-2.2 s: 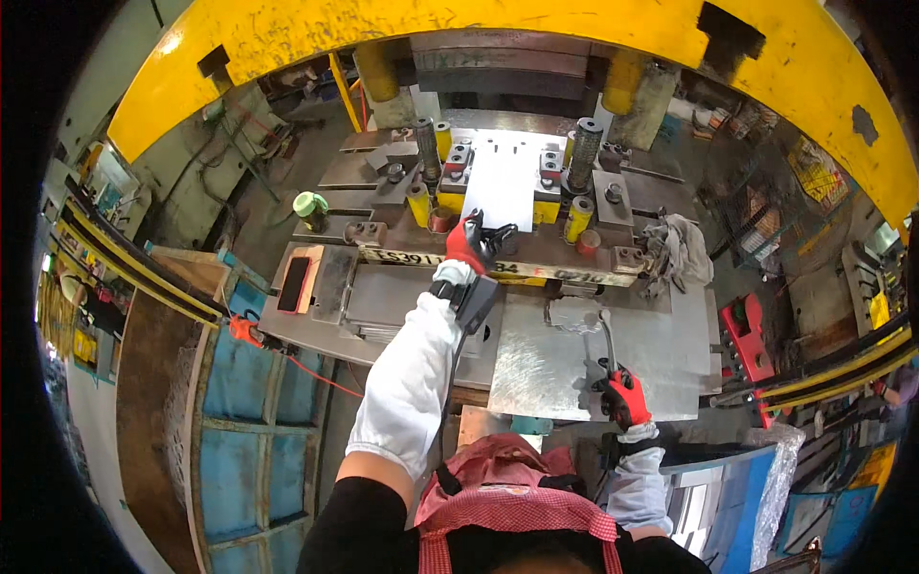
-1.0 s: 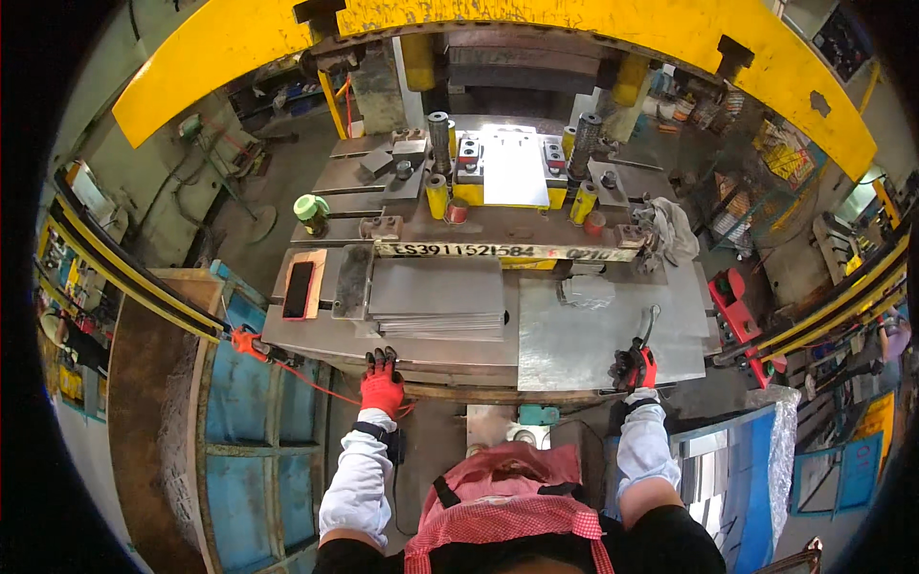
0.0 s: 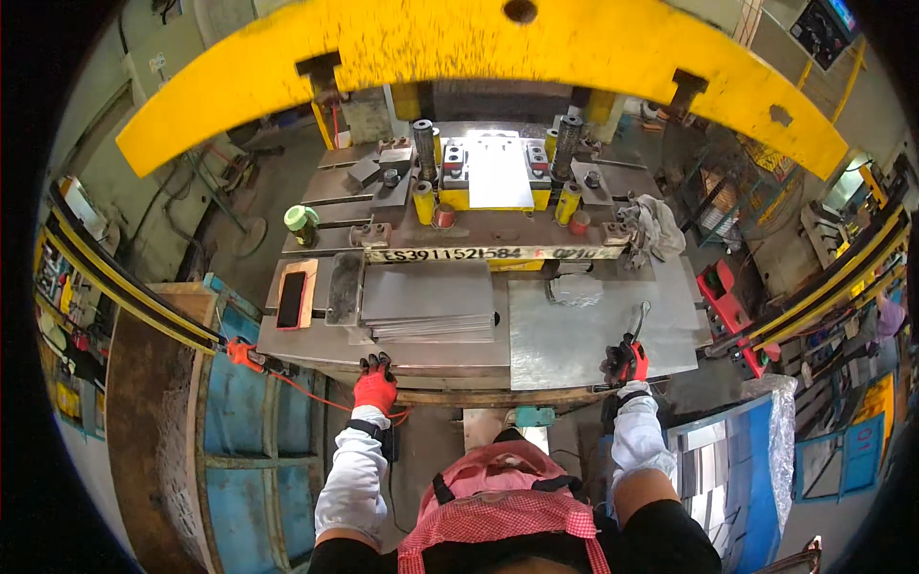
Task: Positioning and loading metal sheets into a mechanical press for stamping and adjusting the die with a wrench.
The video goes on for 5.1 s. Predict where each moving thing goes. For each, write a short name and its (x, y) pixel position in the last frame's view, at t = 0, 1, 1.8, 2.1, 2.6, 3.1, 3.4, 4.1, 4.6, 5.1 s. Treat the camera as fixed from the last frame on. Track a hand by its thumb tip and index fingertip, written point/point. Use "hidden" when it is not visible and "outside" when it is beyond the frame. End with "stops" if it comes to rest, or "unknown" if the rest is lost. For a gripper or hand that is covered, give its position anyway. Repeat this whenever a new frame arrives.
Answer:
metal wrench: (638, 330) (638, 334) (557, 216) (546, 174) (623, 305) (624, 293) (537, 314) (552, 192) (562, 195) (651, 323)
rectangular metal sheet: (498, 174) (498, 174) (498, 174) (498, 174) (495, 179) (442, 246) (459, 314) (514, 195) (490, 193) (495, 189)
small stamped metal part: hidden hidden hidden (512, 148) (593, 277) (576, 287) stops
left hand: (392, 378)/(384, 355) (390, 377)/(384, 358) (413, 394)/(393, 376) (469, 359)/(453, 342) (495, 203)/(507, 199) (407, 269)/(401, 256) (422, 284)/(422, 281) (473, 244)/(503, 245) (477, 235)/(497, 231) (484, 234)/(500, 229)
right hand: (625, 344)/(626, 342) (627, 345)/(628, 339) (565, 262)/(564, 232) (543, 177)/(534, 182) (632, 343)/(624, 317) (628, 338)/(625, 308) (586, 348)/(569, 301) (559, 220)/(549, 215) (552, 233)/(555, 214) (633, 334)/(635, 336)

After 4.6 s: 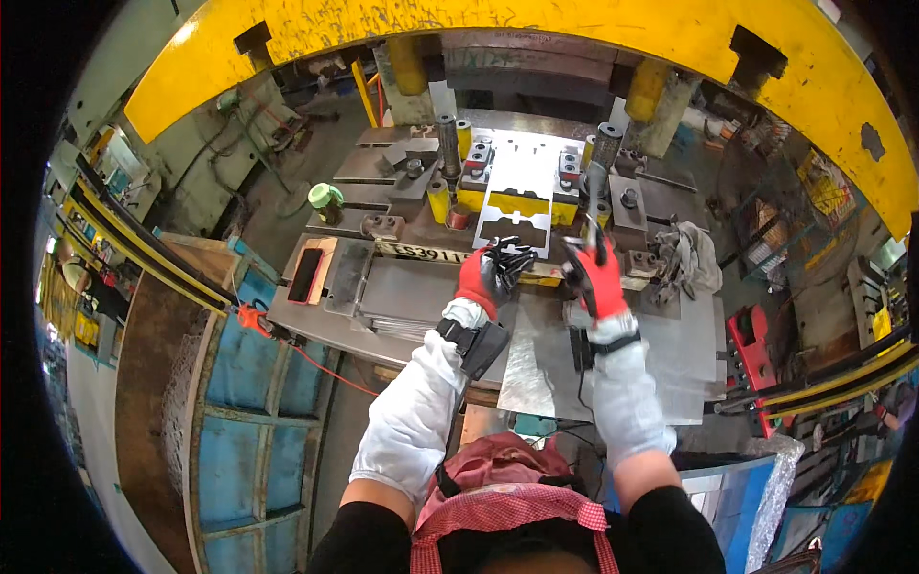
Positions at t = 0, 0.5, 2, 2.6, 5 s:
metal wrench: (593, 212) (666, 367) (670, 368) (672, 367) (606, 330)
left hand: (494, 241)/(516, 239) (503, 241)/(521, 237) (505, 236)/(523, 236) (513, 239)/(526, 238) (321, 404)/(318, 394)
right hand: (574, 253)/(583, 232) (645, 375)/(647, 377) (652, 376)/(650, 378) (654, 374)/(651, 379) (601, 371)/(601, 345)

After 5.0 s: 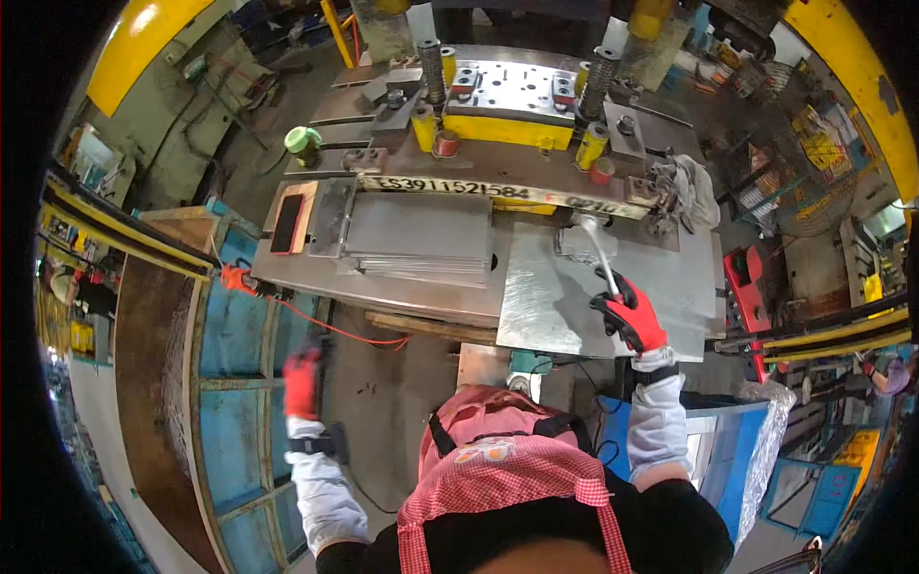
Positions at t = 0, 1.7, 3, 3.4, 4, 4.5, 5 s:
metal wrench: (602, 258) (571, 209) (652, 296) stops
rectangular metal sheet: (418, 227) (509, 121) (507, 119) (507, 118) (510, 143) (508, 114) (511, 120)
left hand: (310, 363)/(307, 354) (482, 159)/(496, 150) (486, 150)/(504, 148) stops
right hand: (599, 301)/(597, 275) (593, 244)/(581, 230) (635, 305)/(642, 298) (633, 304)/(642, 297) (638, 302)/(636, 303) (635, 302)/(639, 296) (638, 303)/(634, 304)

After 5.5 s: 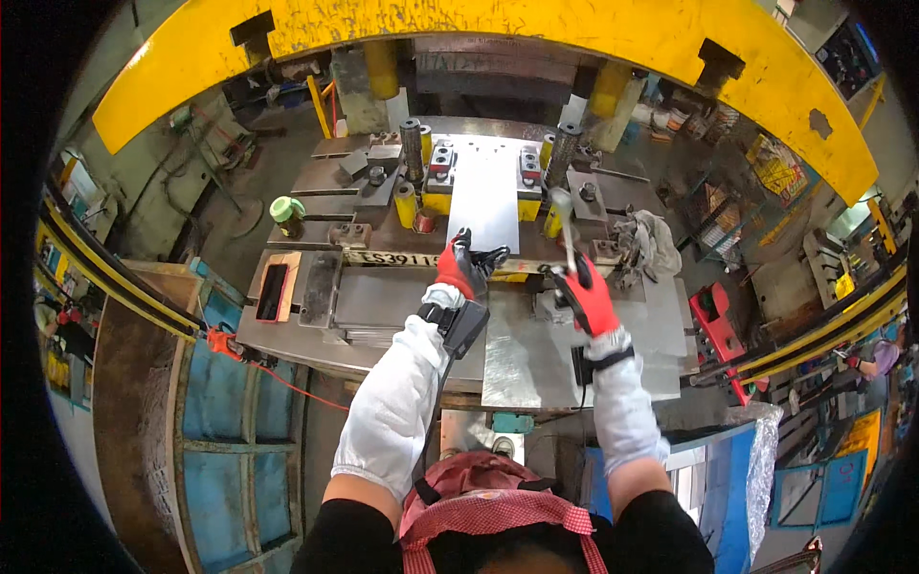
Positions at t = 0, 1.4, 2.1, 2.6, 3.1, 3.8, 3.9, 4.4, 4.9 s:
metal wrench: (569, 237) (614, 344) (628, 351) stops
rectangular metal sheet: (485, 195) (488, 175) stops
left hand: (462, 229)/(477, 227) (474, 199)/(481, 200) (389, 367)/(383, 349) (382, 378)/(377, 358) stops
right hand: (561, 276)/(567, 255) (608, 370)/(606, 357) (614, 365)/(618, 354) stops

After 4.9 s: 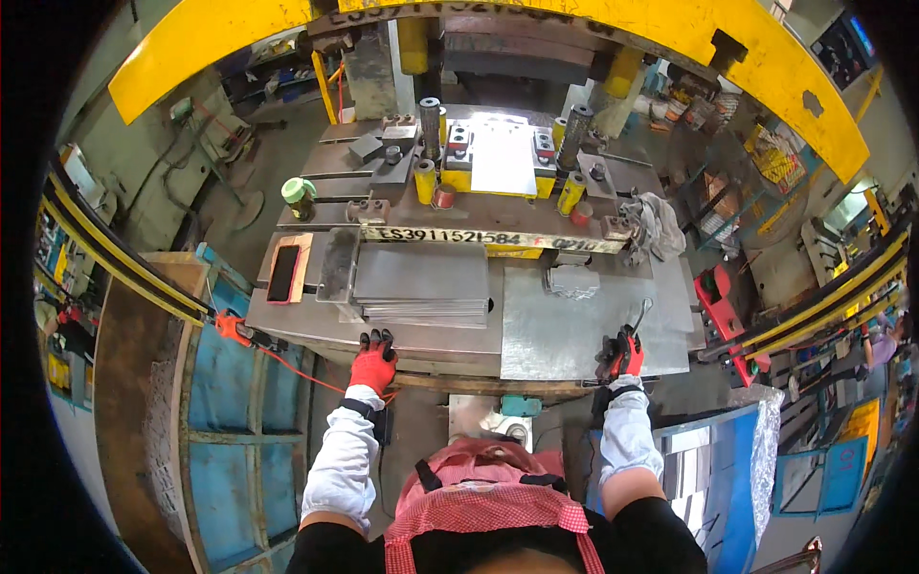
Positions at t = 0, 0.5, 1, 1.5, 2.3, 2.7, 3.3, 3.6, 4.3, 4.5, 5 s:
metal wrench: (638, 323) (576, 216) (570, 165) (601, 303) (562, 229) (533, 174) (633, 316) (639, 328) stops
rectangular metal sheet: (503, 156) (503, 156) (505, 159) (477, 182) (539, 224) (503, 169) stops
small stamped metal part: hidden hidden (521, 130) (561, 282) hidden hidden (572, 280) stops
left hand: (392, 355)/(387, 338) (405, 360)/(390, 349) (480, 193)/(487, 187) (399, 212)/(395, 196) (432, 182)/(464, 184) (468, 210)/(498, 208) (479, 209)/(506, 209) stops
right hand: (622, 335)/(625, 328) (589, 258)/(588, 232) (579, 207)/(574, 205) (601, 330)/(596, 315) (582, 268)/(568, 242) (542, 185)/(531, 185) (617, 332)/(624, 321) (626, 333)/(626, 332) stops

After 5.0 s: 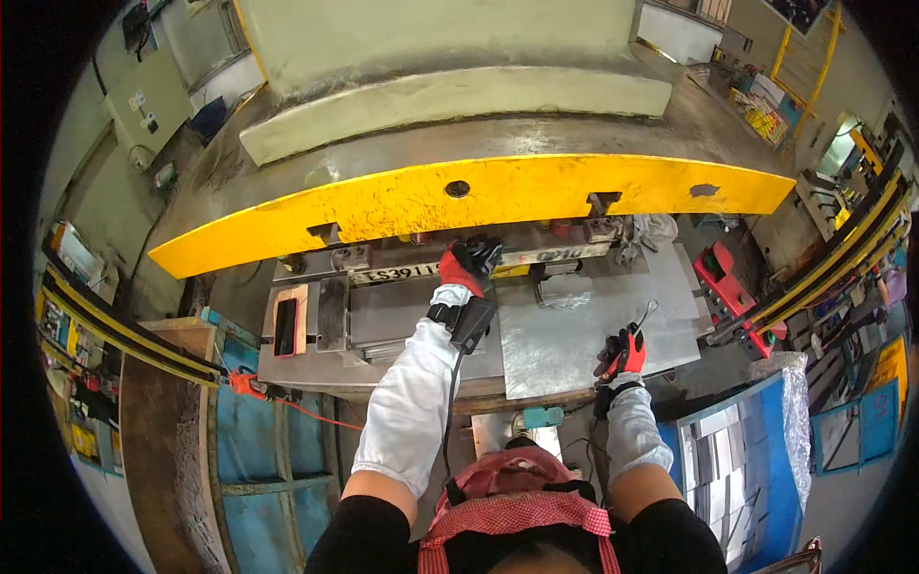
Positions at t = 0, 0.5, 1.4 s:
metal wrench: (640, 323) (640, 323) (493, 197)
rectangular metal sheet: (475, 194) (474, 195) (474, 225)
left hand: (459, 237)/(480, 232) (458, 234)/(483, 230) (471, 282)/(484, 271)
right hand: (628, 332)/(630, 327) (630, 332)/(630, 330) (507, 214)/(505, 204)

